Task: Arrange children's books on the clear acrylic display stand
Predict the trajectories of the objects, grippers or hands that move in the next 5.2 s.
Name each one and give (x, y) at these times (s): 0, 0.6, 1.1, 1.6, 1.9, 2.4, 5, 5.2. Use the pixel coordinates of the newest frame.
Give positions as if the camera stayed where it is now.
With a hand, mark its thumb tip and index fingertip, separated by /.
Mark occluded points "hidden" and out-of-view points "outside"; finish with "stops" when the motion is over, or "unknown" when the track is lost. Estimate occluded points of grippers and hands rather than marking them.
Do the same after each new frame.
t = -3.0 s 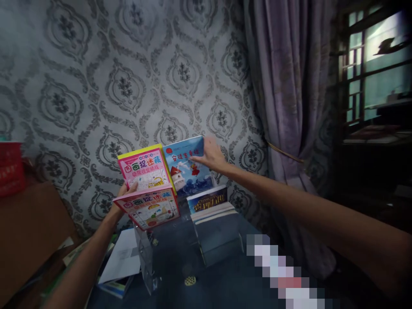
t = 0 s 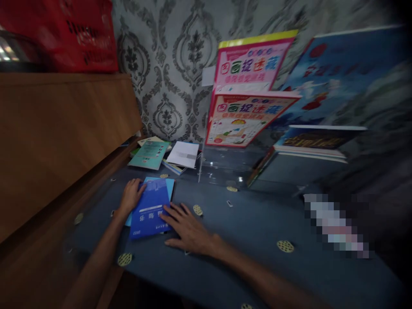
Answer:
orange hidden-picture book: (243, 119) (243, 119) (243, 119) (243, 119) (243, 119) (234, 115) stops

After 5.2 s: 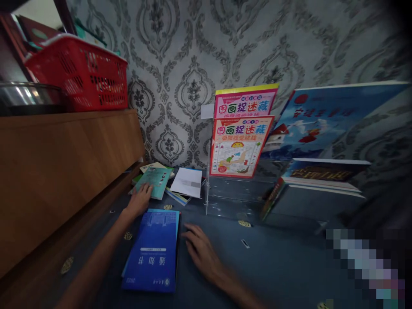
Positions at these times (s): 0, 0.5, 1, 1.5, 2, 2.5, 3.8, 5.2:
teal Journey to the West book: (153, 182) (151, 187) (138, 209) (150, 255) (168, 269) (211, 223) (230, 286) (230, 293)
left hand: (146, 196)/(155, 185) (140, 198)/(149, 190) (119, 229)/(132, 215) (121, 285)/(146, 265) (150, 286)/(162, 271) outside (193, 250)/(198, 239) (206, 244)/(211, 233)
right hand: (190, 243)/(180, 237) (190, 243)/(181, 239) (174, 268)/(165, 251) (175, 263)/(166, 246) (182, 247)/(177, 230) (222, 232)/(218, 224) (208, 251)/(208, 226) (232, 244)/(228, 224)

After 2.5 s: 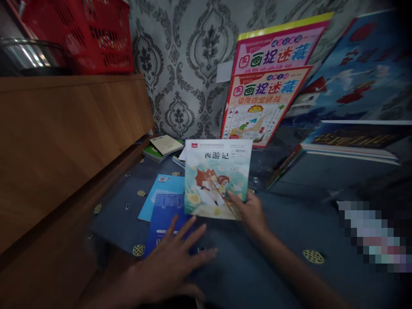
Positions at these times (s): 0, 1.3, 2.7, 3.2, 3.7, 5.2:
teal Journey to the West book: (216, 179) (228, 229) (227, 233) stops
left hand: (202, 301)/(217, 248) (198, 206)/(204, 199) (211, 204)/(217, 196) (260, 274)/(251, 235) (215, 230)/(212, 212) (211, 235)/(203, 212)
right hand: (226, 190)/(224, 186) (212, 208)/(214, 190) (235, 203)/(234, 189) (235, 200)/(234, 189) (228, 203)/(224, 190) (232, 241)/(232, 221)

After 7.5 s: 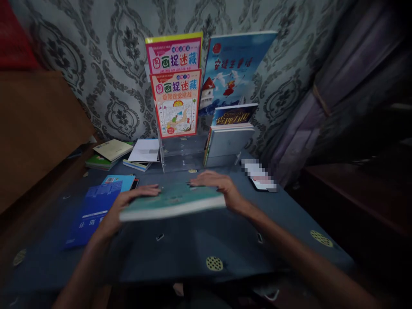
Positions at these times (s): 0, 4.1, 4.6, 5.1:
teal Journey to the West book: (173, 197) (182, 165) (176, 177) (182, 149)
right hand: (198, 192)/(190, 189) (192, 179)/(183, 179) (193, 187)/(183, 190) (201, 162)/(192, 162)

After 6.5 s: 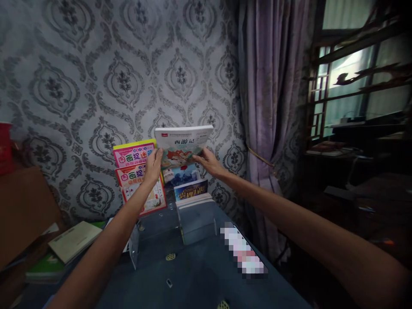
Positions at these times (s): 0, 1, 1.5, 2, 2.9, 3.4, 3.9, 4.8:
teal Journey to the West book: (182, 149) (174, 155) (178, 163) stops
right hand: (192, 156)/(191, 148) (185, 157)/(187, 154) (189, 160)/(192, 156) (187, 160)/(187, 158) (188, 164)/(185, 159) (188, 163)/(185, 158) (187, 160)/(186, 161) unknown

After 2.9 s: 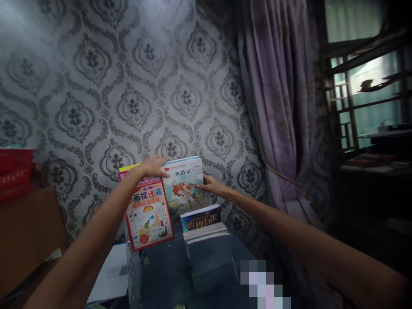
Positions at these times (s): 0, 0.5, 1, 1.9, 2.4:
left hand: (171, 172)/(167, 168) (164, 175)/(165, 166) (164, 174)/(167, 168) (135, 218)/(139, 199) (133, 204)/(135, 191)

